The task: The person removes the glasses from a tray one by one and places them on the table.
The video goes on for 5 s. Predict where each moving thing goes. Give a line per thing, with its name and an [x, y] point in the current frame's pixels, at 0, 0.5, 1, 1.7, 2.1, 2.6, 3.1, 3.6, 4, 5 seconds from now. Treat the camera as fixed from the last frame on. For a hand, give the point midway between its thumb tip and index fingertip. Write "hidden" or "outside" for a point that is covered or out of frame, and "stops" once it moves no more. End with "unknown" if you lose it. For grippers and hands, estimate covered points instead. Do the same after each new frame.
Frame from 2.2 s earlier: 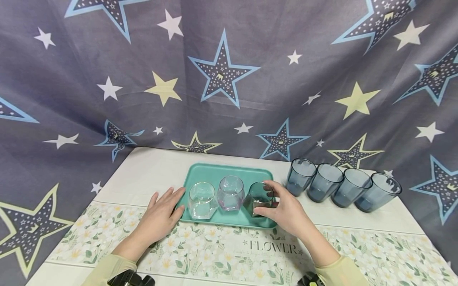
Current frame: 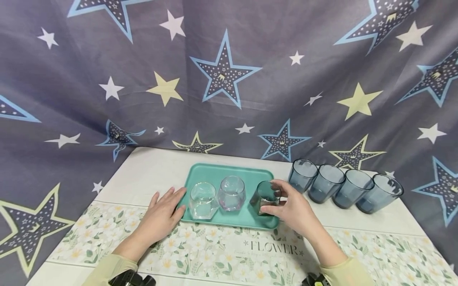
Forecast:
dark smoky green glass: [265, 199] [273, 194] [284, 191] [298, 195] [302, 199] [301, 203] stops
right hand: [261, 192] [270, 188] [280, 185] [293, 189] [298, 192] [298, 195] [297, 197] [297, 197] [299, 195] [280, 184]

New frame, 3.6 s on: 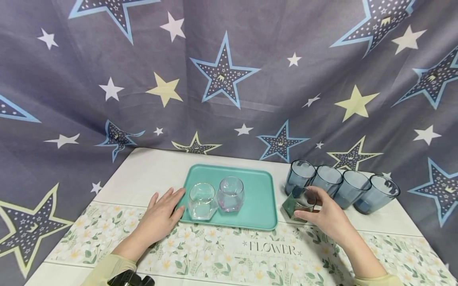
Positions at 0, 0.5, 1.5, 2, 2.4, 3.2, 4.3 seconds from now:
right hand: [295, 198] [297, 196] [279, 185] [266, 185] [261, 186] [257, 186] [233, 189]

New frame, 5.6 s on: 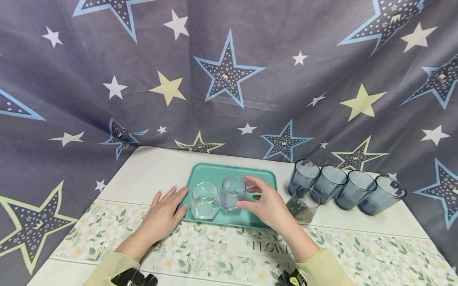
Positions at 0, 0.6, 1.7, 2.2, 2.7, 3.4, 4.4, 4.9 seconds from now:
pink tinted glass: [233, 194] [233, 193] [238, 192] [253, 195] [266, 196] [278, 197] [300, 192] [297, 193]
right hand: [236, 188] [229, 185] [232, 187] [246, 190] [262, 192] [273, 193] [294, 187] [292, 187]

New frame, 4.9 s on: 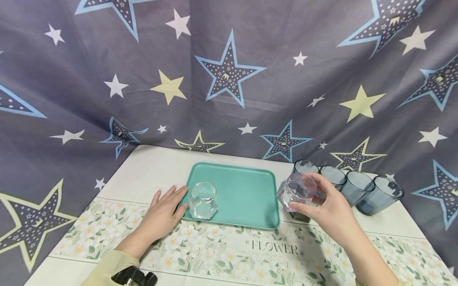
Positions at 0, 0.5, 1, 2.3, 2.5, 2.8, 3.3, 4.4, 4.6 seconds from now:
pink tinted glass: [297, 193] [306, 190] [327, 187] [346, 202] [344, 205] [339, 208] [335, 211] stops
right hand: [291, 187] [300, 185] [320, 184] [338, 198] [336, 201] [333, 204] [328, 206] [333, 207] [334, 207]

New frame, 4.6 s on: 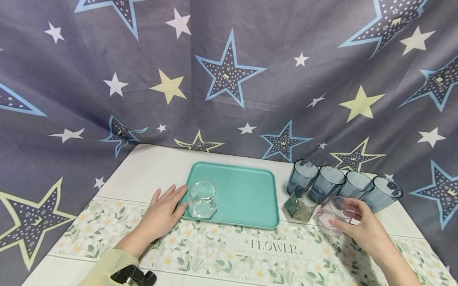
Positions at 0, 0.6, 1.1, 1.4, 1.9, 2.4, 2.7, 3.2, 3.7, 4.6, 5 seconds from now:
right hand: [333, 207] [335, 206] [341, 196] [330, 194] [326, 195] [315, 188] [292, 183] [245, 185] [223, 188] [204, 189] [199, 191]

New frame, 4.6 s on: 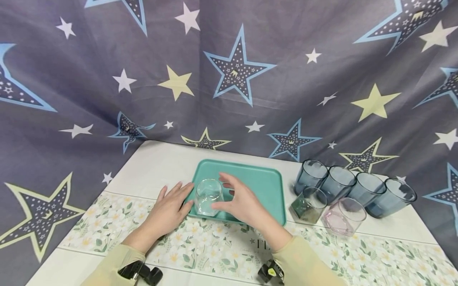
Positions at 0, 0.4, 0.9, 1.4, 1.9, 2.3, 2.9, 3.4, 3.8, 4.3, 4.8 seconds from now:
clear glass: [209, 197] [209, 197] [213, 199] [218, 201] [227, 202] [233, 203] [232, 203] [238, 201] [256, 201] [280, 201] [313, 204]
right hand: [211, 187] [206, 190] [210, 192] [214, 194] [221, 197] [227, 198] [228, 198] [234, 196] [251, 197] [277, 197] [310, 199]

